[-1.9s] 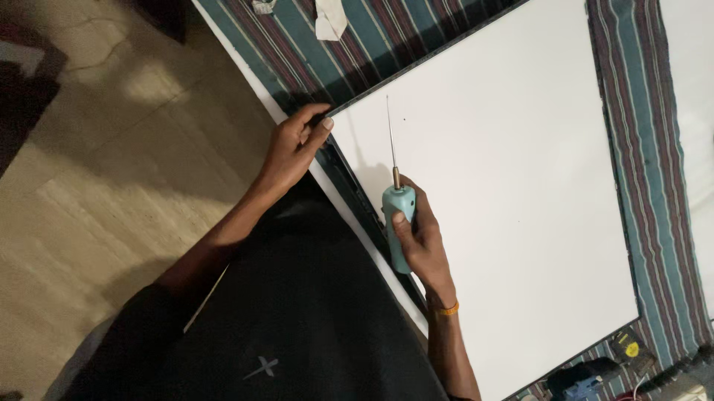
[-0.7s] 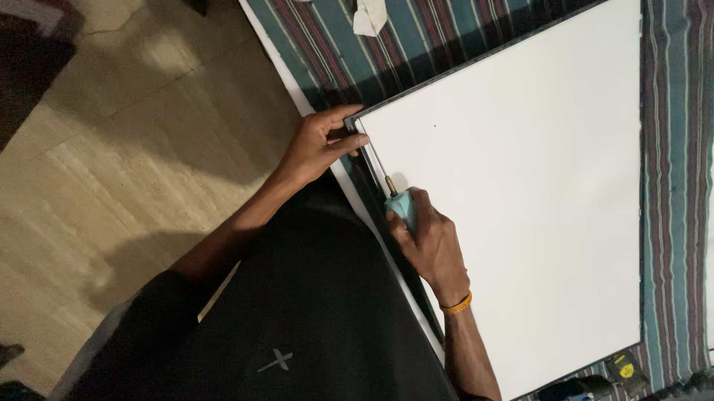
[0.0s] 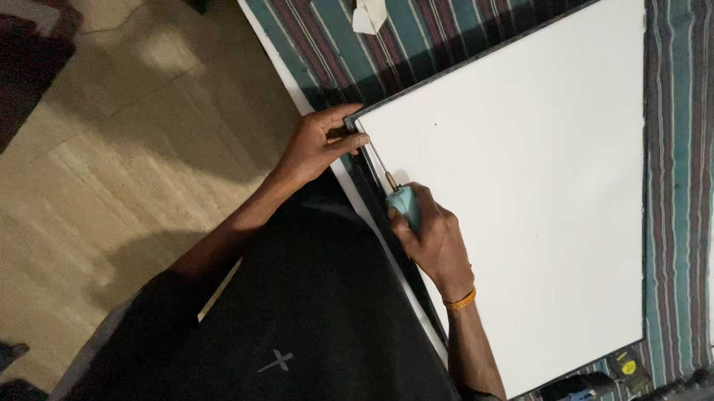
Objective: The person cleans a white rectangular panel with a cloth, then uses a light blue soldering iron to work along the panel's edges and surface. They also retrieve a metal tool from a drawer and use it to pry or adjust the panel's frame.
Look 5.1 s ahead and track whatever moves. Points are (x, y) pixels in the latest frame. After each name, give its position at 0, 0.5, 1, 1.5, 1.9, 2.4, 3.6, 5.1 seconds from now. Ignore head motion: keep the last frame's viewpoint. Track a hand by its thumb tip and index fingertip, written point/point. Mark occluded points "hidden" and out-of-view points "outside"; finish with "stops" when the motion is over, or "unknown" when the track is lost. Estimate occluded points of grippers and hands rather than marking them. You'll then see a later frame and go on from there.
light blue soldering iron: (403, 204) (402, 203) (402, 199) (398, 193) (399, 191) (398, 189) (415, 177) (425, 176)
left hand: (367, 139)/(365, 108) (366, 136)/(364, 106) (365, 131)/(366, 104) (365, 123)/(366, 100) (364, 121)/(360, 96) (365, 119)/(361, 95) (362, 114)/(362, 94) (364, 113)/(365, 100)
right hand: (394, 209)/(405, 190) (394, 210)/(402, 190) (393, 206)/(403, 186) (389, 198)/(404, 181) (389, 196)/(402, 178) (388, 195)/(401, 178) (403, 178)/(419, 159) (414, 176)/(427, 161)

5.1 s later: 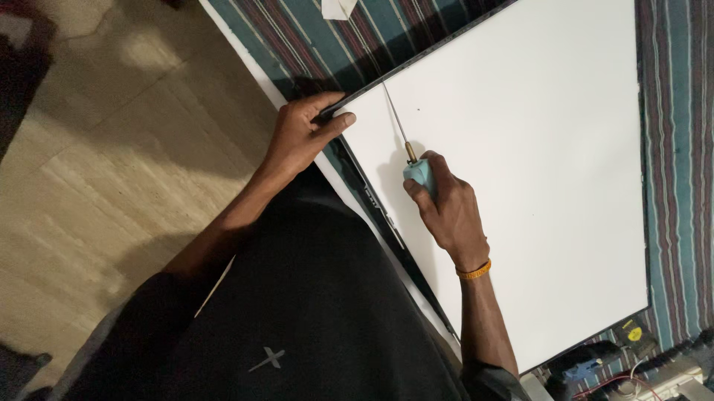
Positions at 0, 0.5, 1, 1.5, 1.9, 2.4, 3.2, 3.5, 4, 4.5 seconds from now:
light blue soldering iron: (419, 176) (421, 177) (419, 177) (419, 176) (425, 172) (420, 175) (408, 163) (408, 160) (415, 159) (421, 152)
left hand: (354, 119)/(353, 104) (356, 117)/(353, 100) (358, 119)/(355, 105) (357, 118)/(354, 103) (357, 118)/(354, 101) (356, 118)/(351, 101) (344, 103)/(348, 96) stops
right hand: (409, 179)/(421, 160) (411, 181)/(421, 158) (409, 182)/(421, 160) (409, 180)/(423, 152) (414, 175)/(434, 146) (410, 174)/(428, 145) (401, 156)/(423, 138) (403, 155)/(425, 138) (412, 154)/(431, 135) (417, 147)/(439, 129)

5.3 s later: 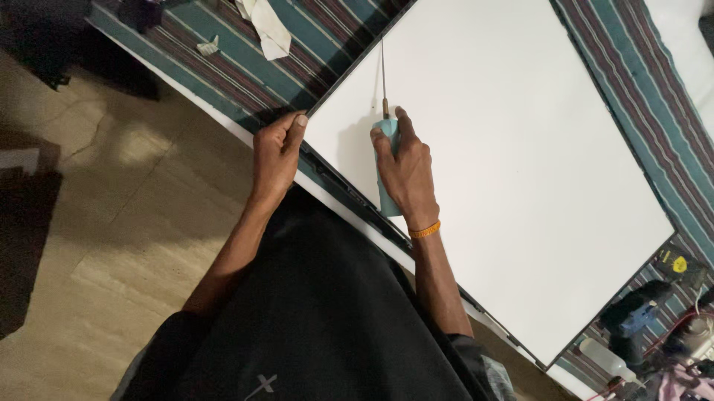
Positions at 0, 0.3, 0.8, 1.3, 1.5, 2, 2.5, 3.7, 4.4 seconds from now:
light blue soldering iron: (387, 138) (389, 137) (392, 132) (388, 132) (394, 127) (393, 117) (392, 117) (368, 217) (482, 90)
left hand: (304, 117)/(309, 113) (304, 115)/(308, 110) (304, 116)/(309, 112) (304, 116)/(311, 114) (303, 118)/(309, 115) (303, 114)/(310, 114) (297, 115)/(301, 110) (309, 119)/(312, 109) (368, 25)/(367, 23)
right hand: (381, 134)/(398, 114) (382, 130)/(398, 110) (384, 122)/(402, 104) (380, 125)/(400, 104) (387, 118)/(407, 102) (386, 107)/(405, 95) (382, 109)/(404, 95) (355, 232)/(366, 195) (493, 64)/(483, 89)

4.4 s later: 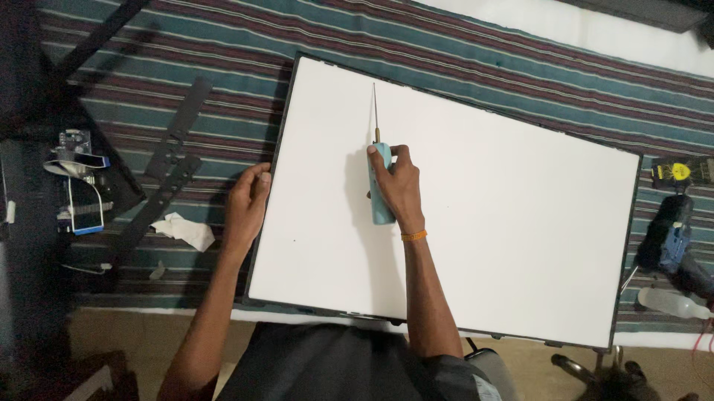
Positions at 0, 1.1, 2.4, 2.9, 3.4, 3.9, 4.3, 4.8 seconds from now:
left hand: (267, 174)/(269, 166) (266, 186)/(270, 180) (265, 187)/(274, 181) stops

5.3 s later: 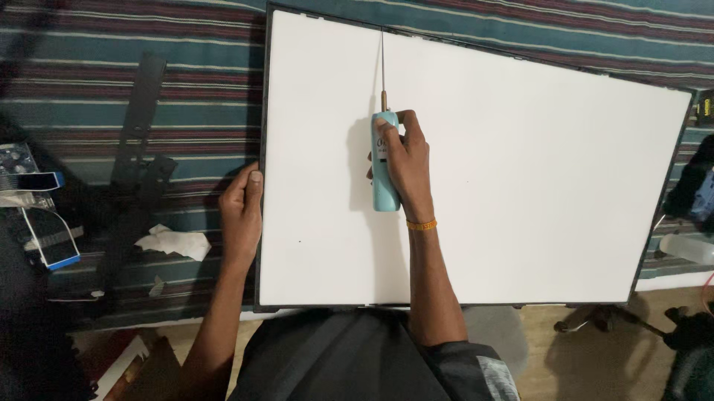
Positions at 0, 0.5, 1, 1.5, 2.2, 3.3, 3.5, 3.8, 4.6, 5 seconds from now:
light blue soldering iron: (385, 137) (386, 137) (386, 137) (384, 137) (385, 138) (387, 137) (383, 139) (379, 141) (363, 145) (356, 147)
right hand: (382, 121)/(383, 127) (385, 118)/(385, 127) (386, 121)/(385, 127) (384, 121)/(382, 123) (383, 121)/(382, 124) (405, 123)/(379, 127) (386, 169)/(386, 120) (372, 170)/(379, 123) (358, 172)/(369, 123) (382, 161)/(367, 122)

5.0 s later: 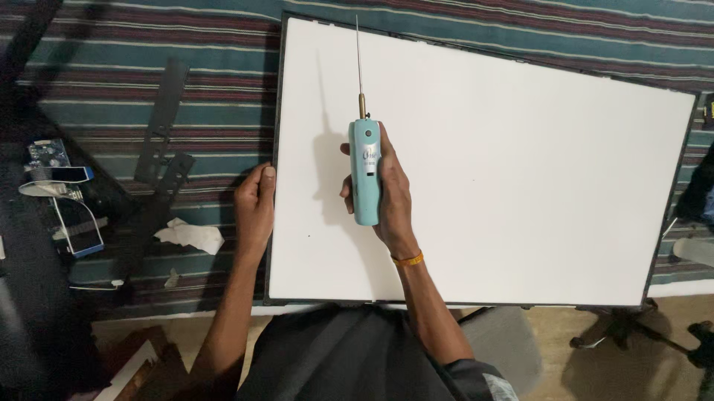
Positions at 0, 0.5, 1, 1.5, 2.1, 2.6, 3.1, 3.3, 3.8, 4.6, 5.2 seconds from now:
light blue soldering iron: (365, 146) (393, 138) (383, 138) (381, 134) (380, 133) (379, 133) (380, 132) (381, 132) (380, 134) (388, 134) (390, 137)
right hand: (390, 158)/(375, 123) (404, 125)/(393, 133) (393, 119)/(378, 139) (394, 117)/(375, 132) (391, 115)/(372, 137) (391, 117)/(373, 138) (390, 118)/(371, 133) (393, 116)/(373, 132) (392, 118)/(373, 135) (400, 117)/(380, 135) (404, 121)/(380, 136)

